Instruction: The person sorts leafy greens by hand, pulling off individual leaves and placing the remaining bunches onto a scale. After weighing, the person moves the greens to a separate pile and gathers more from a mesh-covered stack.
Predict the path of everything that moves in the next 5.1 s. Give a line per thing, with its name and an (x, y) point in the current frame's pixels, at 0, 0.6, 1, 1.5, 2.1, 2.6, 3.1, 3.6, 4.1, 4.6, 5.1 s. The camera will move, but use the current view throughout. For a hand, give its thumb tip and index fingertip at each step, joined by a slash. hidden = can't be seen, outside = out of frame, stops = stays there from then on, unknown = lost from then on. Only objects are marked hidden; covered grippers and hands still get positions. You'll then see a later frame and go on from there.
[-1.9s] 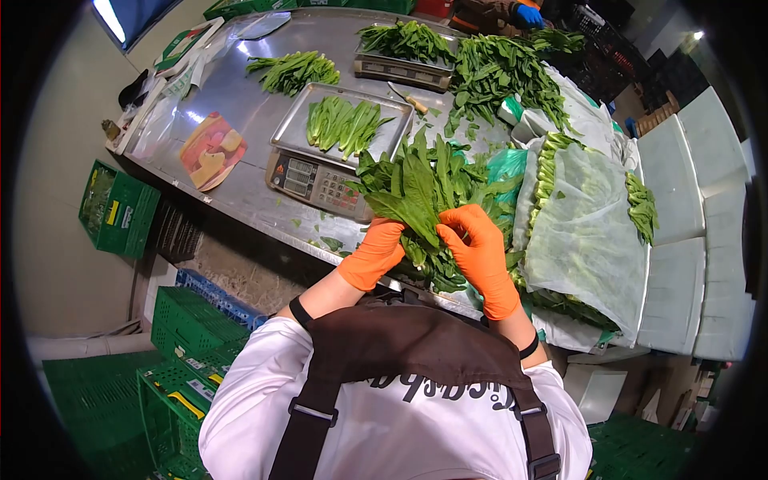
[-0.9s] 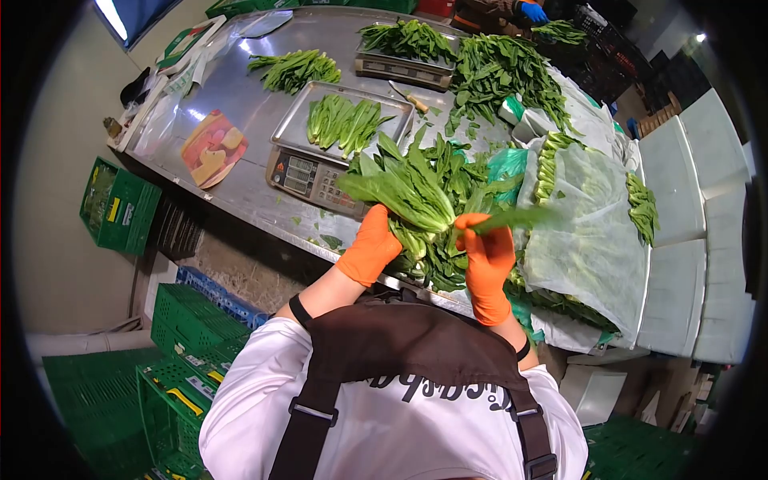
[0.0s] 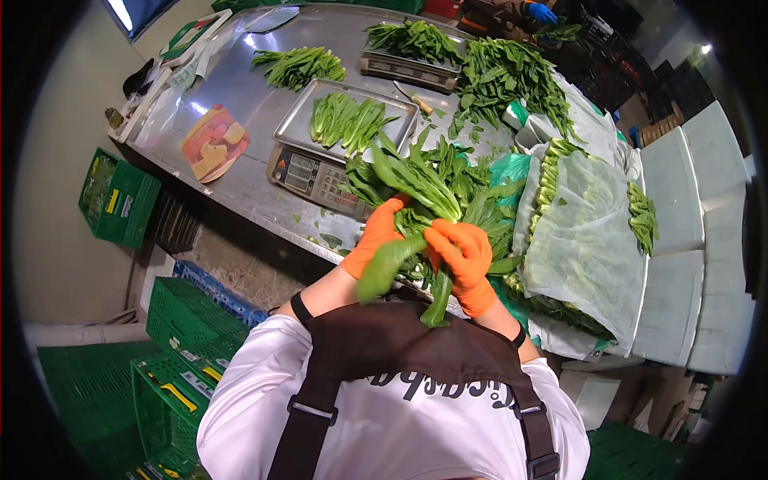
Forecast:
leafy lettuce bunch: (418, 182) (408, 196) (434, 194) (449, 204) (479, 189) (515, 182) (480, 185) (410, 176) (314, 88) (331, 100) (326, 107)
leafy lettuce bunch: hidden hidden hidden hidden hidden hidden hidden hidden (468, 193) (482, 226) (512, 233)
left hand: (407, 194)/(423, 191) (399, 207)/(404, 187) (421, 212)/(438, 194) (421, 195)/(431, 186) (445, 220)/(441, 217) (448, 253)/(446, 242) (473, 254)/(460, 188) (419, 229)/(433, 179) (332, 101)/(315, 91) (349, 132)/(320, 95) (441, 223)/(446, 210)
right hand: (434, 251)/(430, 233) (453, 231)/(480, 178) (424, 250)/(468, 188) (437, 243)/(438, 216) (467, 217)/(470, 206) (501, 201)/(496, 197) (452, 226)/(498, 192) (430, 255)/(450, 215) (464, 225)/(482, 192) (456, 247)/(477, 251) (482, 257)/(487, 247)

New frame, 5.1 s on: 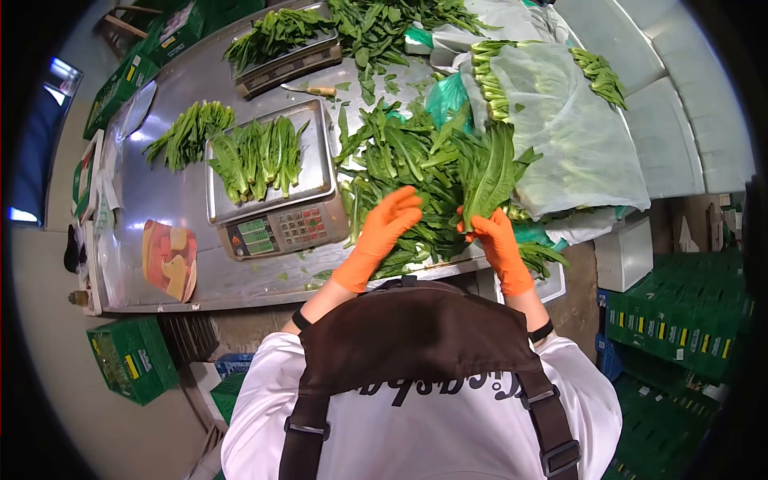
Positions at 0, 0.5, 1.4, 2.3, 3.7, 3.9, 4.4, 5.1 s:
leafy lettuce bunch: (490, 174) (430, 167) (344, 189) (389, 191) (371, 185) (360, 182) (378, 180) (427, 192)
handful of broad lettuce leaves: hidden hidden (486, 221) (508, 238) (501, 293) (458, 168) hidden hidden
left hand: (416, 212)/(412, 190) (437, 197)/(449, 182) (373, 202)/(373, 184) (416, 218)/(412, 196) (408, 211)/(401, 196) (401, 210)/(385, 193) (413, 218)/(403, 195) (443, 246)/(436, 215)
right hand: (474, 216)/(472, 200) (461, 226)/(467, 218) (441, 249)/(442, 222) (439, 236)/(440, 223) (447, 251)/(452, 243) (440, 201)/(452, 181) (421, 227)/(425, 207) (477, 137)/(467, 128)

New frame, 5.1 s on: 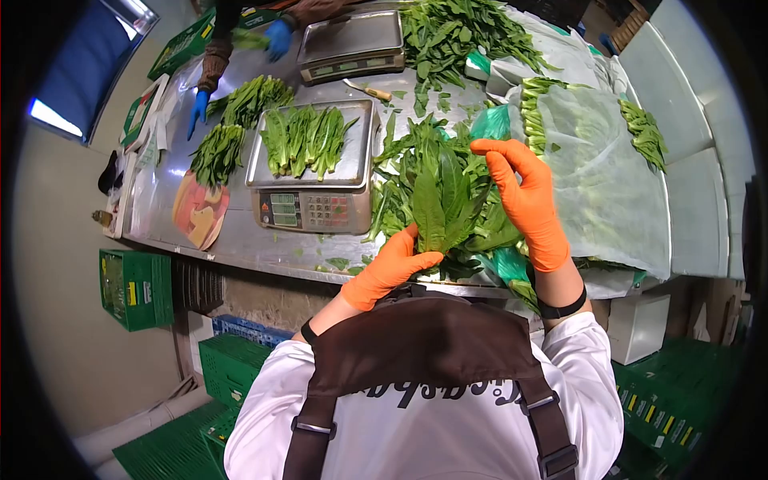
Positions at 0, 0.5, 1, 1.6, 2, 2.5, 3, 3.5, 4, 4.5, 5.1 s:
leafy lettuce bunch: (442, 204) (442, 204) (453, 206) (466, 215) (441, 193) (334, 131) stops
leafy lettuce bunch: hidden hidden hidden hidden hidden (496, 224) (491, 227) (488, 199) (458, 199) (431, 213) (430, 218)
leafy lettuce bunch: (523, 292) (523, 292) (523, 292) (523, 292) (523, 292) (523, 292) (523, 292) (523, 292) (523, 292) (558, 304) (531, 242)
left hand: (442, 255)/(445, 227) (419, 238)/(419, 201) (416, 245)/(426, 199) (417, 241)/(439, 199) (399, 225)/(410, 185) (377, 157)/(350, 127) (452, 242)/(454, 230) (465, 238)/(462, 223) (456, 240)/(449, 238) (453, 242)/(450, 219) (460, 246)/(462, 211)
right hand: (488, 157)/(483, 148) (526, 198)/(510, 182) (529, 182)/(533, 170) (529, 158)/(521, 153) (515, 143)/(519, 128) (479, 251)/(479, 244) (474, 242)/(476, 252) (479, 243)/(477, 246) (461, 255)/(474, 243) (524, 297)/(531, 280) (545, 243)/(557, 234)

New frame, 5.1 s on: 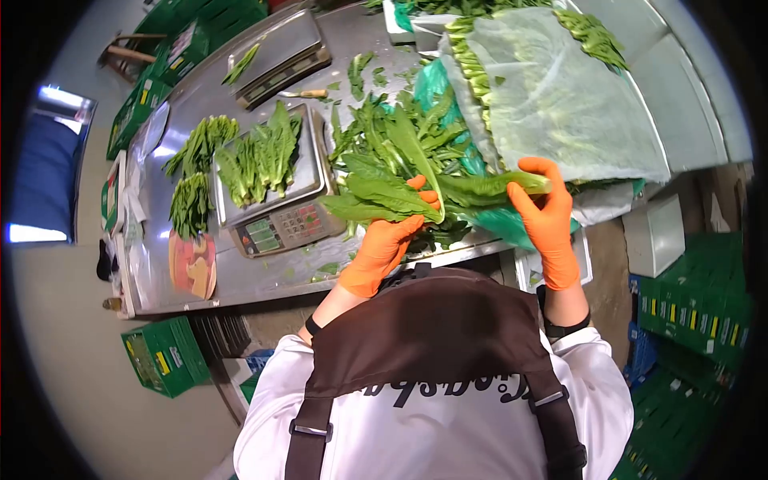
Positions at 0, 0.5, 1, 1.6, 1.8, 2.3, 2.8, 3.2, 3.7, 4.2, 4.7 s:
leafy lettuce bunch: (386, 198) (371, 191) (373, 164) (371, 175) (336, 176) (375, 178) (250, 154) (256, 160) stops
leafy lettuce bunch: (490, 188) (430, 233) (425, 237) (418, 216) (416, 213) (411, 197) (441, 220) (342, 172) (342, 168) (359, 165) (358, 175)
left hand: (422, 216)/(416, 179) (396, 215)/(393, 180) (388, 205)/(381, 184) (378, 198)/(377, 185) (341, 191)/(342, 183) (382, 205)/(384, 193) (253, 170)/(230, 170) (391, 197)/(404, 180) (366, 190)/(380, 198) (382, 196)/(387, 194) (381, 201)/(388, 189)
right hand: (511, 183)/(523, 169) (421, 195)/(422, 165) (406, 211)/(412, 199) (436, 167)/(439, 168) (436, 156)/(441, 147) (406, 148)/(409, 137) (423, 171)/(430, 123) (409, 164)/(408, 145) (399, 212)/(406, 195) (411, 203)/(416, 194) (415, 193)/(415, 187)

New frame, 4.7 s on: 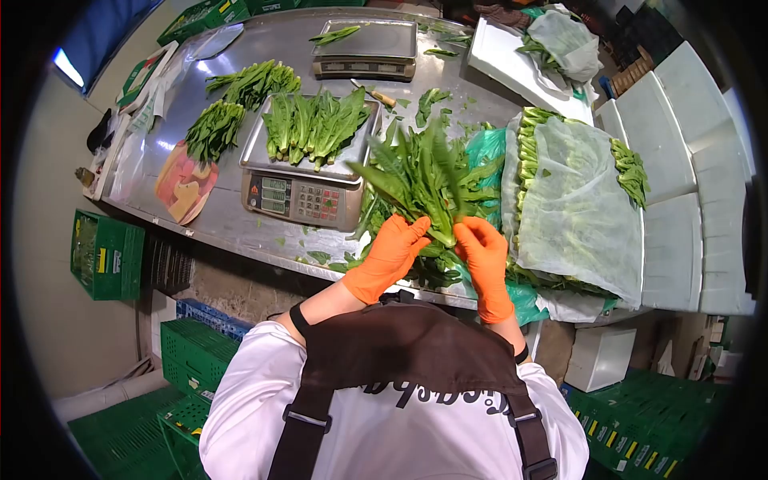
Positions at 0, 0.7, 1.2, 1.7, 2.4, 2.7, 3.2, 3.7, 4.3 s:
leafy lettuce bunch: (422, 190) (417, 188) (450, 176) (442, 179) (425, 181) (415, 172) (286, 113) (291, 119) (291, 119)
left hand: (422, 220)/(429, 214) (426, 219)/(433, 209) (426, 224)/(408, 185) (435, 224)/(438, 207) (428, 220)/(415, 213) (412, 212)/(405, 192) (296, 134)/(290, 113) (372, 248)/(360, 236) (419, 191)/(395, 172)
right hand: (458, 228)/(457, 224) (474, 213)/(457, 214) (447, 230)/(440, 215) (460, 230)/(435, 228) (462, 226)/(465, 223) (429, 225)/(438, 211) (413, 236)/(416, 228) (452, 194)/(477, 174) (440, 227)/(476, 196)

